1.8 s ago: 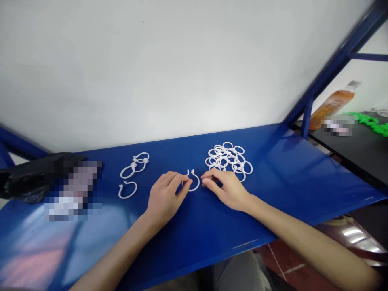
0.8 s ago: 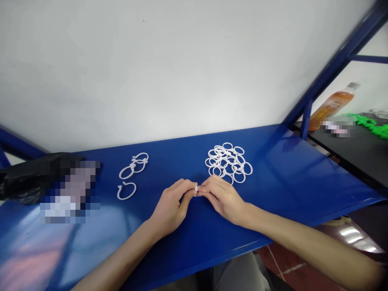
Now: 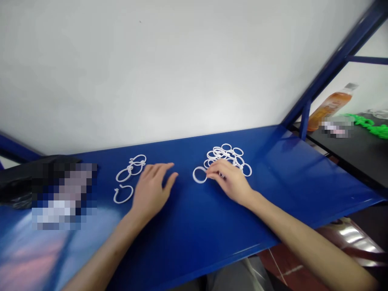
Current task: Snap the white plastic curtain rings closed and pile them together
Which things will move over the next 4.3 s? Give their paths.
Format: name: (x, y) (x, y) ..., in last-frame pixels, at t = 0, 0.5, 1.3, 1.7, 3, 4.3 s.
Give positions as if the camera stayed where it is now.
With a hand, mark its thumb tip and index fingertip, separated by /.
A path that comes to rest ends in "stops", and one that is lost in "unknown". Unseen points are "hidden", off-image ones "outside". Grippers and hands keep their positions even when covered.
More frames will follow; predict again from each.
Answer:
white plastic curtain ring: (200, 175) (227, 151) hidden hidden hidden hidden
white plastic curtain ring: (135, 168) (157, 176) (194, 190) (196, 192) (199, 202) (201, 191)
white plastic curtain ring: (123, 175) (147, 181) (192, 192) (193, 193) (177, 181) hidden
left hand: (175, 173)/(174, 165) (148, 168)/(149, 165) (188, 187)/(195, 185) (195, 190)/(197, 189) (190, 188)/(195, 192) (195, 192)/(194, 195)
right hand: (210, 174)/(207, 175) (231, 150)/(229, 151) (199, 196)/(195, 187) (200, 192)/(198, 191) (201, 197)/(200, 200) (203, 197)/(199, 192)

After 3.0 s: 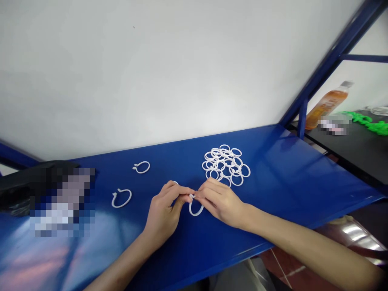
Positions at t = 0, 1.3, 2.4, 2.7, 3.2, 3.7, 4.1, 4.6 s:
white plastic curtain ring: (196, 205) (198, 193) (237, 154) hidden hidden hidden hidden hidden
white plastic curtain ring: (173, 184) hidden (177, 191) (183, 194) (193, 200) (193, 202) (194, 200) (243, 154)
left hand: (187, 191)/(192, 195) (192, 195)/(192, 198) (182, 191)/(181, 182) (185, 189)/(189, 189) (188, 189)/(187, 193) (186, 192)/(188, 197) (190, 190)/(188, 191) (155, 174)/(152, 167)
right hand: (198, 199)/(197, 203) (200, 200)/(196, 194) (235, 148)/(236, 153) (209, 177)/(208, 176) (197, 193)/(197, 194) (199, 200)/(196, 203) (198, 196)/(197, 199) (246, 156)/(249, 157)

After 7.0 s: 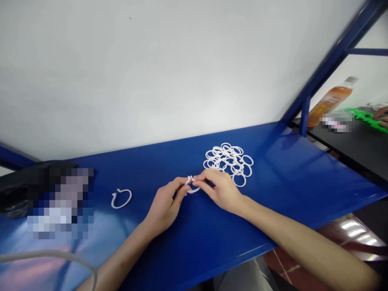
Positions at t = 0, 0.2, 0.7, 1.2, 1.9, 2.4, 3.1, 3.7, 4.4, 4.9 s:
white plastic curtain ring: (193, 185) (191, 190) (200, 185) (229, 159) hidden hidden hidden hidden hidden hidden
white plastic curtain ring: (121, 198) (121, 198) (121, 198) (146, 195) (175, 191) (189, 196) (200, 187) hidden hidden hidden
left hand: (188, 185)/(191, 185) (187, 186)/(190, 194) (188, 190)/(185, 182) (163, 180)/(157, 173) (171, 182)/(171, 183) (190, 192)/(190, 186) (185, 186)/(186, 180) (181, 187)/(180, 179) stops
right hand: (194, 182)/(195, 183) (193, 188)/(194, 192) (202, 177)/(199, 178) (229, 158)/(227, 161) (205, 175)/(205, 173) (197, 191)/(195, 193) (204, 178)/(201, 178) (222, 155)/(226, 143) (213, 167)/(218, 148) (212, 168)/(218, 149)

